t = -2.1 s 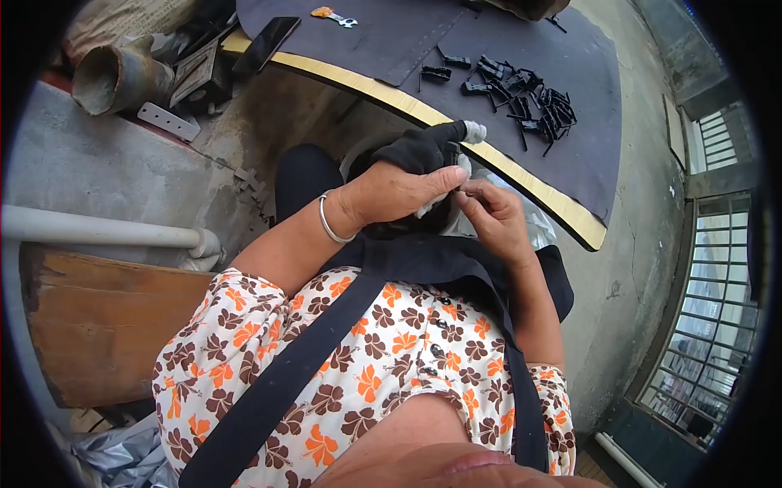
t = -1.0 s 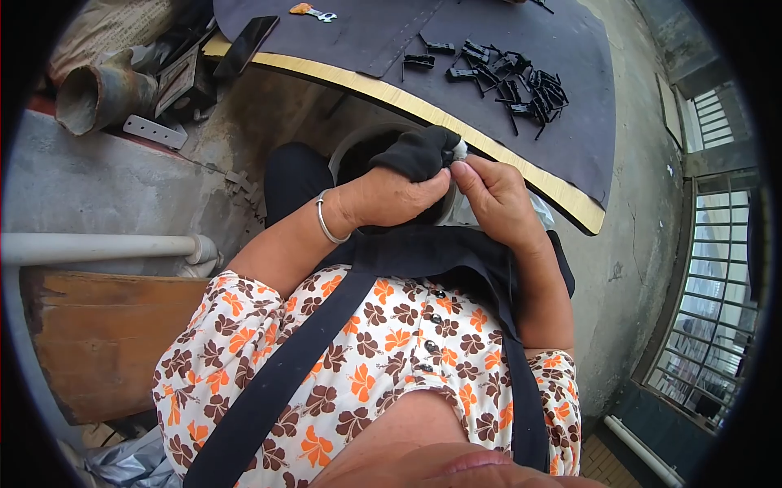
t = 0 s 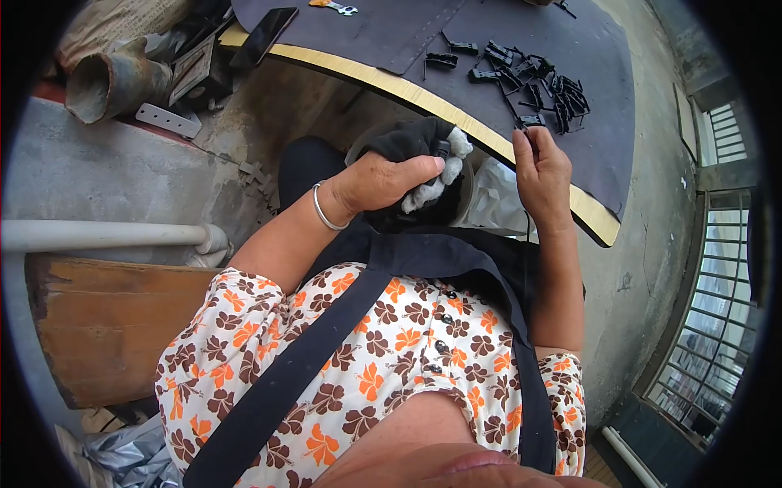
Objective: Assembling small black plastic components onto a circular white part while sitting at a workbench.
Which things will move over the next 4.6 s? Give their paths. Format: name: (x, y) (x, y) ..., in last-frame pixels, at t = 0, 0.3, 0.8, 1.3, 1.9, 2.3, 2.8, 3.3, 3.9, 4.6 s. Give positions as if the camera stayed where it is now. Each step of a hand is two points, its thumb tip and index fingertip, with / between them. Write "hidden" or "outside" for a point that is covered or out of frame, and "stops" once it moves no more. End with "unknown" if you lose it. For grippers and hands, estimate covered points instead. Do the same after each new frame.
small black plastic clip: (442, 149) (455, 162) hidden hidden hidden hidden hidden hidden hidden hidden
small black plastic clip: (532, 121) (533, 121) (533, 121) (473, 133) (478, 149) (479, 151) (480, 150) (472, 150) (465, 157) hidden
thin metal hand tool: hidden hidden hidden (482, 173) hidden hidden hidden (502, 171) hidden hidden
left hand: (439, 160)/(461, 145) (451, 178)/(463, 161) (441, 170)/(451, 146) (453, 127)/(472, 131) (469, 161)/(477, 147) (471, 166)/(475, 148) (473, 167)/(482, 150) (466, 156)/(471, 130) (462, 176)/(461, 174) (472, 152)/(470, 137)
right hand: (514, 133)/(518, 139) (469, 168)/(475, 193) (482, 156)/(488, 168) (472, 174)/(479, 170) (483, 155)/(487, 170) (482, 157)/(475, 176) (480, 156)/(463, 169) (486, 170)/(486, 165) (465, 165)/(465, 183) (541, 147)/(542, 142)

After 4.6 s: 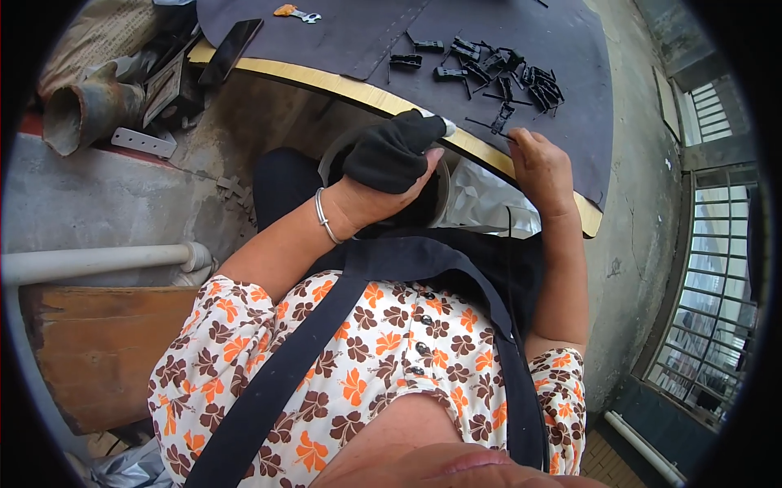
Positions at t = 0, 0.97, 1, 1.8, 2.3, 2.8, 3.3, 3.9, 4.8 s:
small black plastic clip: (502, 117) (466, 160) (466, 160) (450, 141) (450, 157) (448, 158) hidden hidden hidden
small black plastic clip: hidden hidden hidden hidden hidden hidden (525, 103) (470, 147) (456, 152)
thin metal hand tool: hidden hidden hidden (460, 176) (478, 162) hidden hidden (484, 164) hidden
left hand: (440, 154)/(438, 139) (454, 177)/(461, 165) (453, 176)/(459, 163) (449, 155)/(453, 139) (450, 178)/(460, 157) (446, 180)/(455, 156) (411, 165)/(423, 144) (462, 156)/(466, 136) (452, 167)/(450, 152)
right hand: (514, 142)/(516, 137) (467, 157)/(475, 167) (468, 158)/(474, 169) (461, 176)/(457, 170) (465, 166)/(471, 164) (450, 169)/(453, 186) (527, 108)/(531, 100) (466, 164)/(475, 171) (463, 160)/(452, 165)

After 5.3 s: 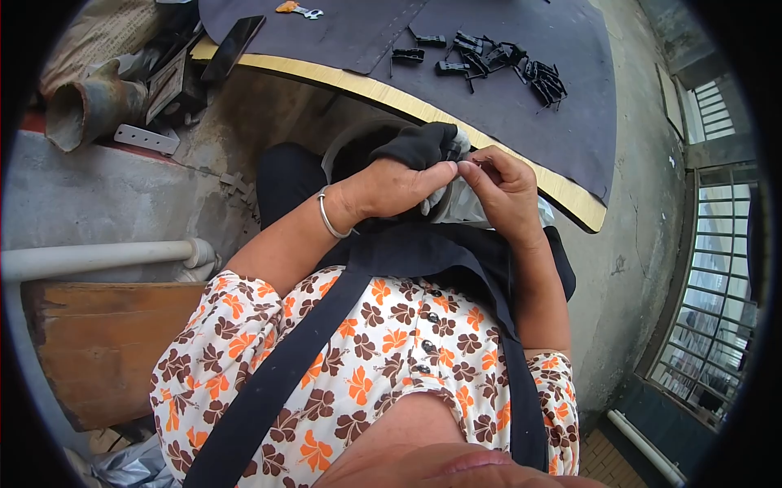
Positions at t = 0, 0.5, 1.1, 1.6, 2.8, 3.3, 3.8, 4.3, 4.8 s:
small black plastic clip: (453, 151) (440, 157) (418, 131) hidden hidden hidden hidden hidden hidden
small black plastic clip: (451, 67) (451, 67) (451, 67) (456, 73) (450, 137) (448, 140) (451, 139) (434, 135) (440, 147)
left hand: (448, 164)/(456, 147) (434, 176)/(444, 165) (415, 142)/(436, 126) (397, 142)/(403, 117) (441, 156)/(454, 133) (435, 148)/(450, 119) (440, 146)/(452, 119) (435, 146)/(448, 122) (440, 160)/(445, 149)
right hand: (462, 167)/(465, 165) (442, 164)/(439, 181) (467, 116)/(478, 134) (473, 86)/(486, 90) (443, 142)/(440, 155) (454, 142)/(445, 163) (450, 145)/(441, 155) (456, 168)/(457, 163) (447, 157)/(451, 177)

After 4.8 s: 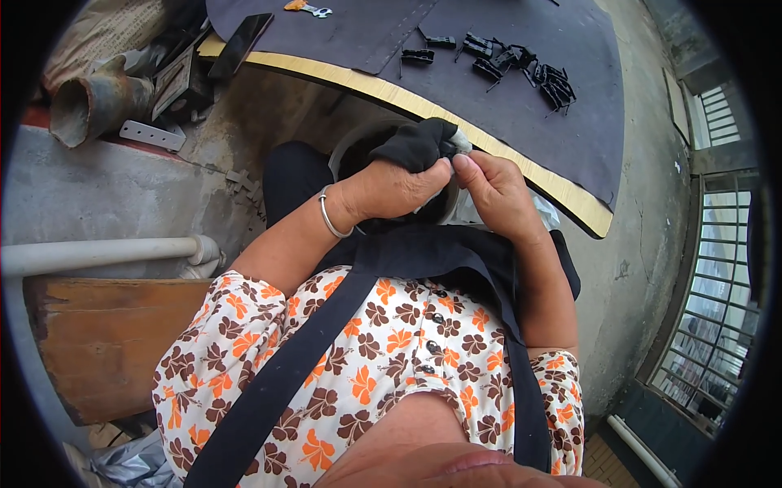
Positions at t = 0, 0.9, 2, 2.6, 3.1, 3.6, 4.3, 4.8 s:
small black plastic clip: (487, 70) (454, 103) (454, 142) (451, 146) (423, 140) hidden hidden hidden
small black plastic clip: (417, 56) (417, 56) (417, 56) (417, 56) (417, 56) (422, 60) (455, 134) (449, 137)
left hand: (448, 163)/(453, 152) (444, 120)/(442, 97) (454, 156)/(455, 133) (449, 164)/(457, 144) (424, 160)/(429, 148) (382, 103)/(386, 89) (443, 150)/(451, 135) (444, 150)/(450, 133)
right hand: (455, 160)/(458, 180) (478, 126)/(478, 118) (463, 147)/(459, 162) (457, 164)/(463, 163) (429, 147)/(434, 165) (431, 73)/(438, 55) (449, 134)/(461, 145) (452, 143)/(452, 160)

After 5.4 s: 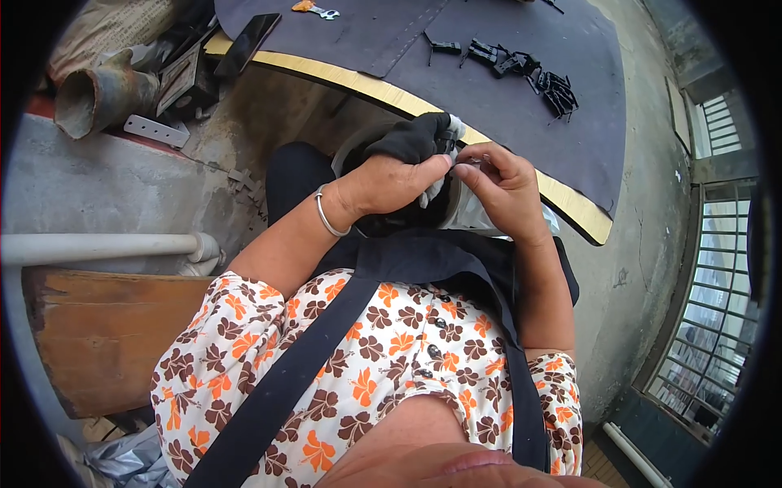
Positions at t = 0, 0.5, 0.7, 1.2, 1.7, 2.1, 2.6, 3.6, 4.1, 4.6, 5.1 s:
small black plastic clip: hidden hidden hidden (512, 112) (473, 138) (465, 140) (465, 149) (453, 146) hidden hidden hidden
small black plastic clip: hidden hidden hidden hidden hidden hidden hidden hidden (578, 102) (513, 113) (479, 166)
small black plastic clip: hidden hidden hidden hidden hidden hidden hidden hidden (562, 93) (520, 130) (517, 125)
thin metal hand tool: (470, 162) hidden hidden hidden (495, 165) (486, 173) hidden hidden hidden hidden (514, 147)
left hand: (447, 154)/(457, 133) (452, 166)/(461, 147) (420, 166)/(429, 147) (442, 144)/(448, 128) (468, 144)/(472, 125) (464, 150)/(467, 136) (465, 166)/(463, 151) (451, 156)/(461, 138) (407, 167)/(412, 148) (445, 152)/(450, 129) (477, 186)/(482, 167)
right hand: (460, 166)/(462, 158) (453, 155)/(457, 178) (480, 141)/(487, 155) (520, 132)/(524, 126) (481, 157)/(484, 146) (471, 170)/(484, 164) (469, 154)/(475, 172) (464, 156)/(467, 167) (567, 95)/(576, 97) (536, 114)/(541, 111) (489, 159)/(489, 155)

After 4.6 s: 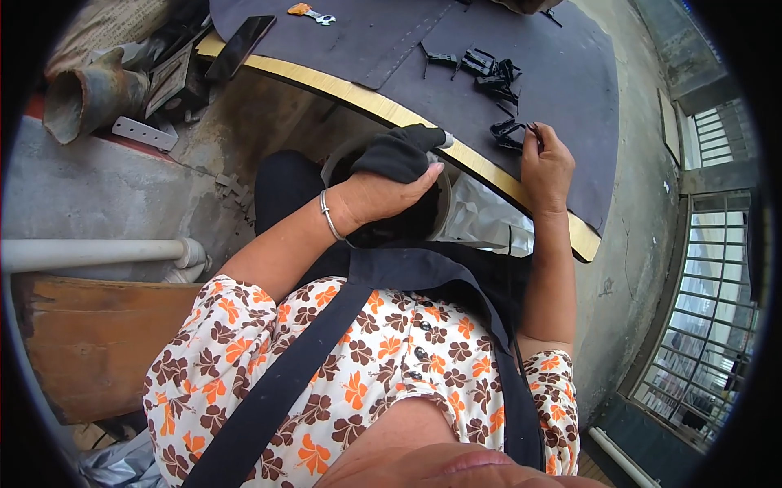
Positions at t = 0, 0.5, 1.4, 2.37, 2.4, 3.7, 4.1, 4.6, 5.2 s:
small black plastic clip: (505, 128) (470, 186) (464, 159) (449, 163) (448, 163) hidden hidden hidden hidden
small black plastic clip: (511, 145) (511, 145) (511, 145) (511, 145) (511, 145) (467, 169) (454, 171) (462, 165) (441, 140)
thin metal hand tool: hidden (506, 165) hidden hidden hidden hidden (457, 203) (458, 192) (459, 179)
left hand: (436, 167)/(442, 144) (468, 206)/(474, 187) (453, 170)/(465, 148) (449, 179)/(458, 167) (448, 179)/(456, 167) (468, 169)/(458, 149) (454, 180)/(456, 169) (456, 180)/(460, 156) (445, 155)/(446, 133)
right hand: (528, 129)/(533, 127) (480, 177)/(480, 172) (461, 161)/(456, 177) (458, 181)/(463, 193) (457, 180)/(461, 193) (473, 192)/(470, 184) (459, 189)/(460, 183) (464, 171)/(468, 188) (456, 184)/(454, 171)

